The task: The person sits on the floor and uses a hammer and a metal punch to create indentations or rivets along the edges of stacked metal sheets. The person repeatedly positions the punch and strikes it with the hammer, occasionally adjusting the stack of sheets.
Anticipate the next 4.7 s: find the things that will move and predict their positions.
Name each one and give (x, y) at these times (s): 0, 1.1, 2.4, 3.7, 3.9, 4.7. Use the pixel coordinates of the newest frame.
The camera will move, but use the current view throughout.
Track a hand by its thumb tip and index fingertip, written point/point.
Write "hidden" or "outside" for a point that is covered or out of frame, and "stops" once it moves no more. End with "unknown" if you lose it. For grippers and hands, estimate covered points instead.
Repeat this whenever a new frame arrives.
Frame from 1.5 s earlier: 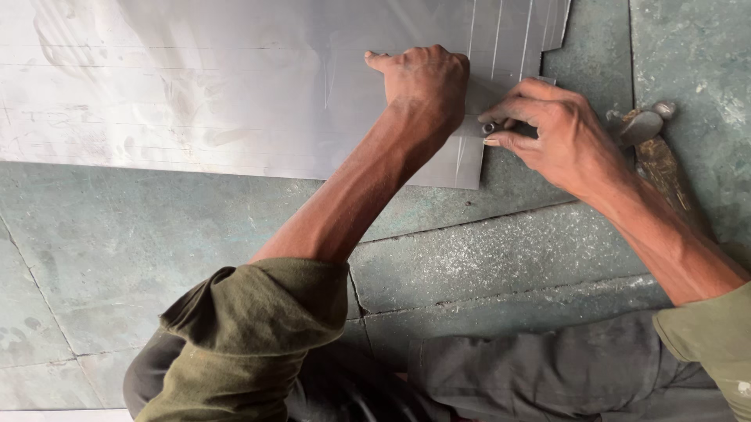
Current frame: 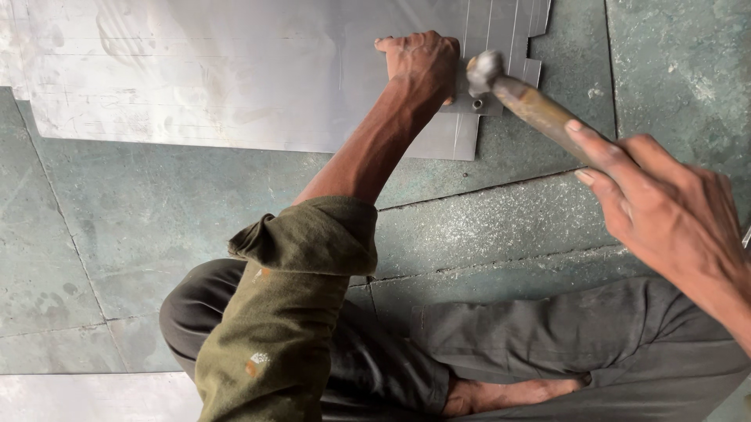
large notched metal sheet: (258, 59) (262, 70) (262, 61) (268, 65) (273, 62) (274, 41)
ball-peen hammer with wooden handle: (557, 123) (556, 131) (576, 260) (694, 209) (602, 113) (598, 102)
left hand: (440, 96)/(439, 65) (443, 103)/(442, 67) (440, 96)/(437, 70) (437, 88)/(436, 77) (437, 71)/(440, 64) (434, 84)/(434, 85)
right hand: (589, 187)/(581, 133) (582, 188)/(581, 143) (578, 159)/(610, 105) (598, 197)/(604, 173) (617, 181)/(640, 166) (600, 172)/(617, 169)

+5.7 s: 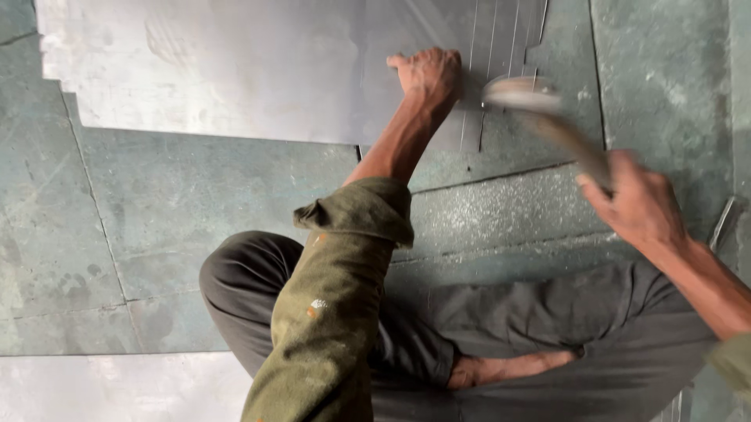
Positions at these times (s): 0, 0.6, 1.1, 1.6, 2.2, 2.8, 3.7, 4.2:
large notched metal sheet: (287, 53) (301, 55) (287, 56) (318, 39) (313, 40) (295, 78) (290, 81) (291, 89)
ball-peen hammer with wooden handle: (566, 138) (552, 268) (552, 268) (552, 268) (552, 268) (561, 235) (480, 134) (491, 129)
left hand: (448, 89)/(446, 76) (405, 156)/(394, 152) (394, 171)/(407, 175) (432, 140)/(441, 161) (410, 143)/(420, 161) (431, 164)/(443, 172) (437, 163)/(453, 171) (440, 163)/(446, 168)
right hand: (589, 184)/(607, 182) (579, 236)/(597, 230) (484, 148)/(480, 144) (550, 126)/(548, 116) (467, 159)/(486, 147) (539, 244)/(575, 182) (476, 157)/(469, 118) (486, 142)/(488, 106)

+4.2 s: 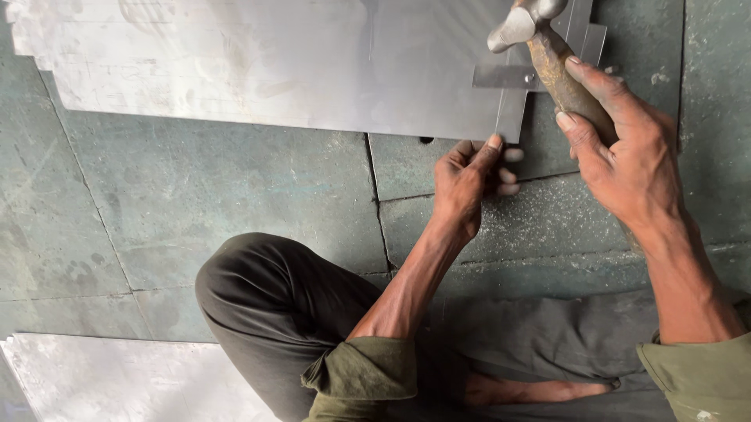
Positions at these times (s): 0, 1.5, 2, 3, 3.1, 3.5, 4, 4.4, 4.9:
large notched metal sheet: (305, 53) (312, 64) (312, 68) (325, 28) (325, 28) (325, 28) (325, 28) (325, 28) (275, 22)
ball-peen hammer with wooden handle: (577, 103) (542, 119) (548, 115) (746, 116) outside outside outside (727, 46) (659, 117)
small steel nut: (610, 69) (610, 69) (610, 69) hidden hidden hidden hidden (510, 53) (375, 277)
left hand: (495, 137)/(500, 142) (483, 137)/(498, 145) (486, 138)/(498, 144) (599, 106)/(601, 80) (600, 82)/(606, 61) (460, 66)/(466, 66) (479, 67)/(478, 62) (485, 58)/(493, 23) (476, 92)/outside
right hand: (564, 118)/(577, 68) (527, 136)/(524, 91) (546, 137)/(551, 90) (716, 100)/(732, 73) (727, 89)/(732, 74) outside/(748, 72) (708, 64)/(719, 66) (679, 72)/(705, 58) (613, 148)/(639, 109)

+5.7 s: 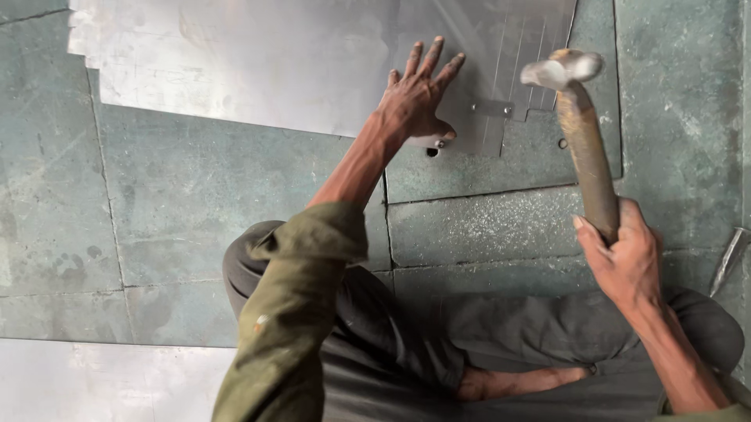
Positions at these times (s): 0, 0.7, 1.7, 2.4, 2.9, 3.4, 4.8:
large notched metal sheet: (311, 53) (295, 70) (290, 70) (300, 74) (304, 77) (310, 79) (308, 69)
ball-peen hammer with wooden handle: (589, 152) (566, 164) (554, 144) (578, 126) (539, 141) (535, 148) (580, 247)
left hand: (444, 146)/(463, 62) (449, 151)/(469, 63) (456, 148)/(474, 56) (459, 150)/(477, 58) (459, 147)/(478, 52) (460, 146)/(481, 51) (452, 145)/(477, 53)
right hand: (577, 230)/(598, 222) (542, 210)/(560, 214) (562, 222)/(582, 208) (576, 220)/(603, 204) (552, 204)/(571, 195) (549, 203)/(568, 190) (591, 295)/(576, 302)

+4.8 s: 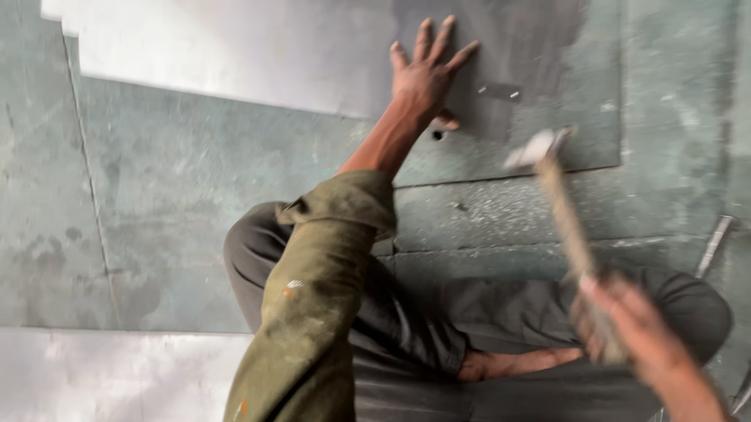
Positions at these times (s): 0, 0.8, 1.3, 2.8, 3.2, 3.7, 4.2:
large notched metal sheet: (311, 47) (307, 6) outside (424, 10) (400, 27) (379, 64) (373, 78)
ball-peen hammer with wooden handle: (571, 234) (544, 297) (544, 297) (544, 297) (552, 303) (591, 177) (633, 120)
left hand: (447, 133)/(474, 40) (427, 133)/(441, 146) (427, 108)/(428, 120) outside (542, 94)/(538, 89) (441, 184)/(456, 100) (449, 186)/(464, 96)
right hand: (580, 280)/(565, 287) (522, 137)/(517, 129) outside/(585, 18) (402, 204)/(407, 199) (536, 303)/(555, 265) (578, 219)/(610, 173) (600, 170)/(619, 130)

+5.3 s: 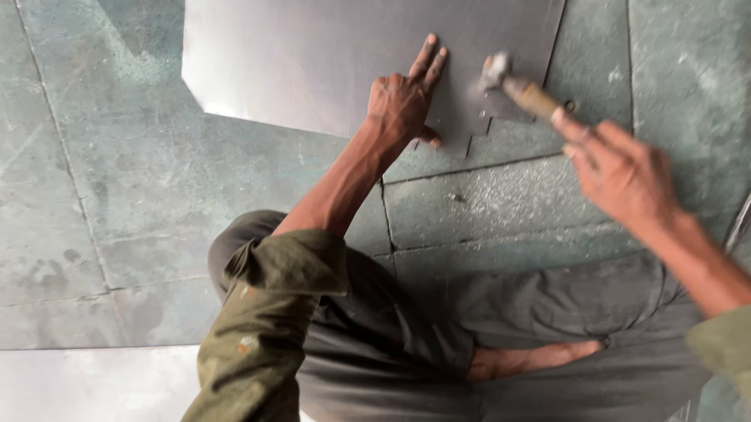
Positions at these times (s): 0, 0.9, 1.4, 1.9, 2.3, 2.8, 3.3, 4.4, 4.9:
large notched metal sheet: (358, 53) (342, 64) (355, 61) outside outside outside outside (376, 8) outside
ball-peen hammer with wooden handle: (552, 111) (570, 123) (566, 194) (566, 298) stops
short dark metal punch: hidden hidden hidden outside outside (630, 188) (476, 103) (742, 280) (739, 308)
left hand: (431, 154)/(437, 48) (428, 154)/(430, 50) (429, 148)/(438, 55) (440, 161)/(479, 107) (419, 129)/(442, 88) (427, 117)/(449, 100) (432, 106)/(447, 87) (431, 124)/(429, 117) (401, 151)/(419, 109)
right hand: (576, 151)/(558, 117) (585, 159)/(581, 132) (568, 221)/(569, 172) (484, 204)/(480, 194) outside (696, 345)/(728, 335) (462, 127)/(476, 96) (724, 249)/(732, 244) outside

